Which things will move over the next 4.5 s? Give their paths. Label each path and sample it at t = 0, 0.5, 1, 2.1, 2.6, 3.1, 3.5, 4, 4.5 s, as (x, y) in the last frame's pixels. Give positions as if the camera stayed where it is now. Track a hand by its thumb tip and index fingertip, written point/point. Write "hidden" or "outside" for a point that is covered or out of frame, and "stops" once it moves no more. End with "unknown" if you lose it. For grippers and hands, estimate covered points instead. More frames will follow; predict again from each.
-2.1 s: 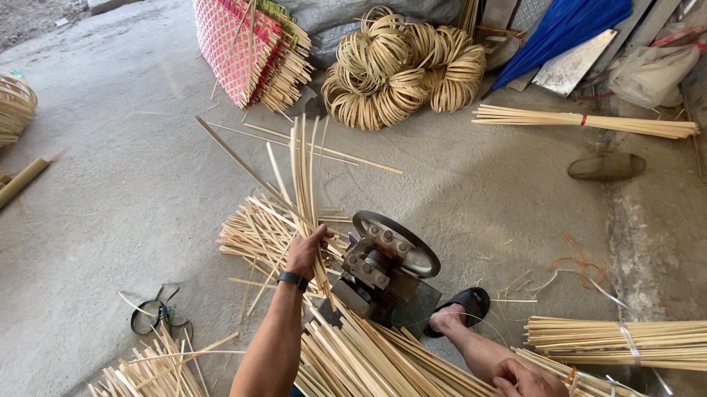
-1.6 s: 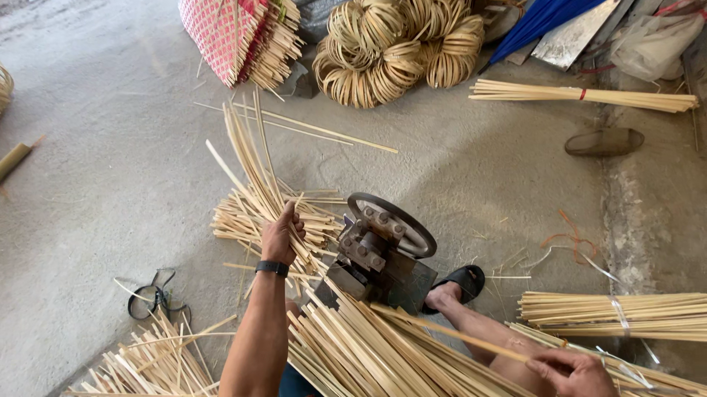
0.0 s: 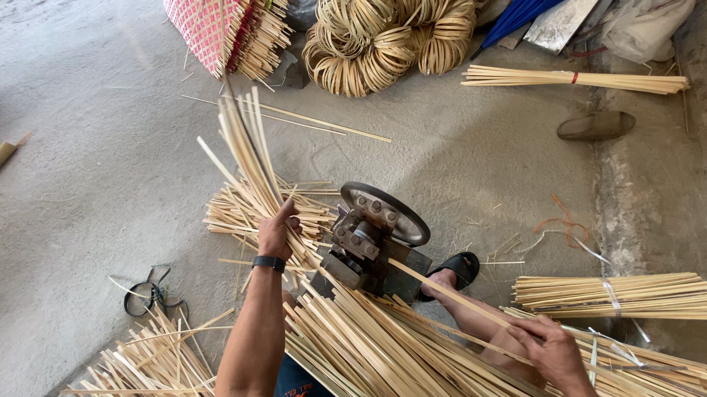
bunch of thin split bamboo strips: (263, 185) (283, 190) (285, 183) (285, 176) (269, 181) (282, 175) (243, 176) (286, 178) (248, 175)
flat bamboo strip: (475, 307) (447, 298) (371, 252) hidden hidden hidden hidden hidden hidden
flat bamboo strip: hidden hidden hidden (445, 332) (452, 299) (252, 170) hidden hidden hidden
flat bamboo strip: hidden hidden hidden hidden hidden hidden (466, 310) (412, 278) (205, 144)
left hand: (290, 202)/(293, 206) (309, 208)/(308, 210) (305, 199)/(311, 207) (305, 199)/(309, 203) (298, 202)/(295, 204) (304, 199)/(308, 204) (274, 193)/(276, 198) (311, 205)/(308, 213) (276, 191)/(278, 191)
right hand: (508, 332)/(508, 325) (478, 320)/(473, 306) (472, 349)/(472, 344) (473, 351)/(473, 348) (485, 321)/(482, 313) (462, 360)/(461, 355) (507, 342)/(504, 330) (464, 341)/(469, 322) (502, 331)/(501, 321)

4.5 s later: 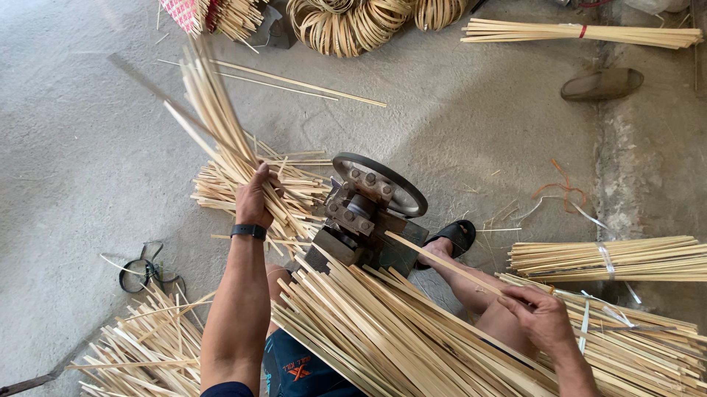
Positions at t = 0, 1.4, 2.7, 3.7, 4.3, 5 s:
bunch of thin split bamboo strips: (236, 149) (232, 148) (235, 155) (156, 346) (145, 371) (145, 371)
flat bamboo strip: hidden hidden hidden (303, 141) (257, 280) (376, 274)
left hand: (267, 165)/(270, 165) (265, 164)/(271, 170) (274, 183)/(270, 180) (190, 352)/(182, 353) (136, 308)/(116, 268) (321, 280)/(320, 256)
right hand: (501, 302)/(501, 291) (498, 301)/(493, 294) (431, 290)/(429, 274) (379, 270)/(374, 263) (414, 278)/(408, 278) (453, 287)/(452, 276)

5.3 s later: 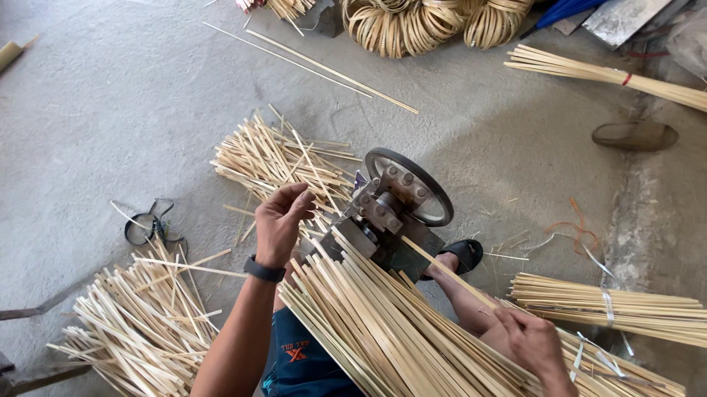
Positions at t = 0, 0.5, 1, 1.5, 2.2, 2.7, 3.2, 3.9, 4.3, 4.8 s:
bunch of thin split bamboo strips: hidden hidden (271, 133) (228, 128) (309, 132) (273, 119) (278, 130) (305, 127) (283, 120) (268, 122)
flat bamboo strip: (464, 285) (355, 198) hidden hidden hidden hidden hidden hidden hidden hidden
flat bamboo strip: hidden hidden hidden (480, 292) (424, 255) hidden hidden hidden hidden hidden
flat bamboo strip: hidden hidden hidden hidden hidden (470, 321) (479, 309) (452, 281) (250, 77) hidden
left hand: (307, 195)/(308, 186) (345, 171)/(328, 172) (321, 163)/(324, 164) (265, 148)/(275, 148) (343, 167)/(344, 170) (300, 144)/(313, 144) (300, 148)/(312, 151) (343, 167)/(341, 171) (318, 144)/(326, 151) (298, 145)/(307, 155)
right hand: (497, 311)/(501, 307) (458, 289)/(460, 286) (475, 333)/(476, 327) (528, 327)/(530, 321) (471, 325)/(476, 316) (506, 344)/(506, 335) (551, 360)/(550, 351) (487, 330)/(493, 317) (484, 340)/(484, 335) (531, 338)/(532, 338)

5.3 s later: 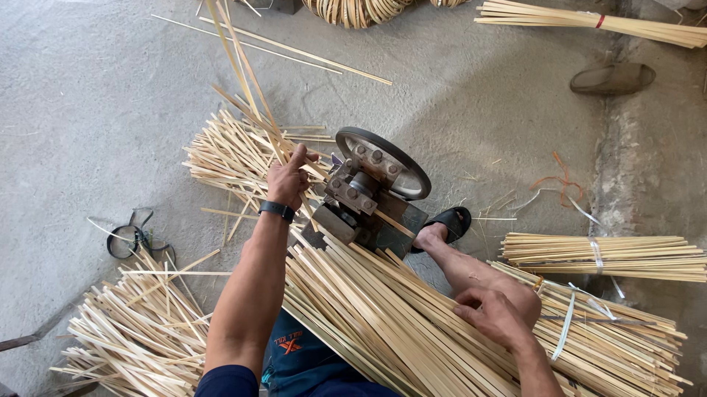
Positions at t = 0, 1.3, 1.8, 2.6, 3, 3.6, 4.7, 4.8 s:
bunch of thin split bamboo strips: (268, 127) (245, 122) (268, 124) (387, 174) (478, 228) (427, 151) (245, 113) (227, 117)
flat bamboo strip: hidden hidden (454, 262) (546, 199) outside (545, 229) hidden hidden
flat bamboo strip: hidden hidden hidden hidden hidden hidden (447, 277) (468, 277)
left hand: (301, 146)/(311, 157) (273, 143)/(281, 149) (301, 152)/(303, 155) (390, 238)/(404, 239) (442, 282)/(432, 271) (410, 221)/(415, 226) (268, 132)/(282, 141) (252, 131)/(268, 141)
right hand: (455, 310)/(455, 305) (483, 319)/(486, 311) (493, 290)/(494, 284) (557, 289)/(546, 287) (702, 331)/(651, 320) (603, 313)/(602, 307) (498, 306)/(495, 298) (513, 303)/(510, 294)

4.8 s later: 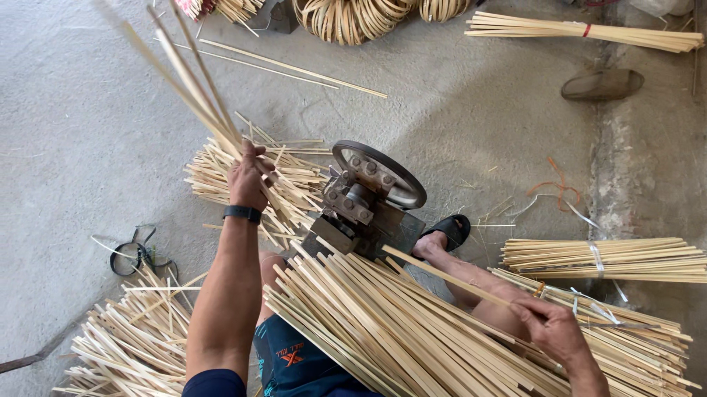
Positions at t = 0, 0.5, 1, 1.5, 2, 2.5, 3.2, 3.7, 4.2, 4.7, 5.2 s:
bunch of thin split bamboo strips: (224, 130) (258, 144) (272, 137) (229, 137) (238, 136) (274, 148) (242, 139) (268, 137) (243, 140) (273, 138) (223, 132)
flat bamboo strip: (464, 285) (437, 263) (385, 231) hidden hidden hidden hidden hidden hidden hidden hidden
flat bamboo strip: hidden hidden hidden (463, 315) (473, 277) (387, 236) hidden hidden hidden hidden hidden
flat bamboo strip: hidden hidden hidden hidden hidden hidden (440, 266) (211, 103) hidden hidden hidden
flat bamboo strip: hidden hidden hidden hidden hidden hidden hidden (442, 292) (443, 267) (218, 109) hidden
left hand: (248, 144)/(264, 153) (294, 165)/(294, 170) (296, 157)/(301, 167) (253, 150)/(268, 156) (263, 153)/(271, 162) (300, 163)/(305, 173) (272, 153)/(277, 165) (292, 157)/(300, 168) (270, 157)/(278, 163) (296, 160)/(303, 172) (251, 153)/(263, 157)
right hand: (510, 310)/(506, 300) (473, 280)/(475, 277) (458, 313)/(467, 303) (512, 333)/(513, 326) (555, 333)/(561, 338) (475, 317)/(481, 306) (476, 298)/(477, 287) (485, 318)/(488, 311) (495, 304)/(495, 295) (463, 326)/(461, 325) (506, 308)/(501, 301)

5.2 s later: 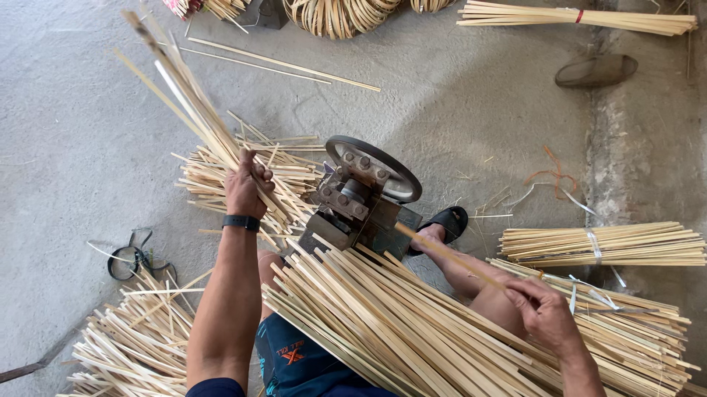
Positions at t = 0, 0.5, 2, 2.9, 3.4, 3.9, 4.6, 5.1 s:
bunch of thin split bamboo strips: (213, 130) (251, 137) (255, 133) (222, 133) (255, 135) (259, 134) (224, 134) (246, 138)
flat bamboo strip: (464, 266) (442, 260) hidden hidden hidden hidden hidden hidden
flat bamboo strip: hidden hidden hidden (457, 262) (436, 253) (205, 117) hidden hidden
flat bamboo strip: hidden hidden hidden hidden hidden hidden (446, 283) (447, 263)
left hand: (243, 150)/(256, 153) (285, 159)/(287, 162) (291, 158)/(289, 158) (254, 150)/(257, 159) (290, 159)/(287, 159) (283, 153)/(287, 163) (253, 148)/(255, 160) (282, 160)/(282, 160)
right hand: (505, 294)/(500, 288) (446, 263)/(441, 253) (437, 269)/(434, 247) (505, 295)/(505, 287) (469, 283)/(473, 268) (464, 315)/(464, 313) (515, 309)/(514, 300) (502, 298)/(504, 285)

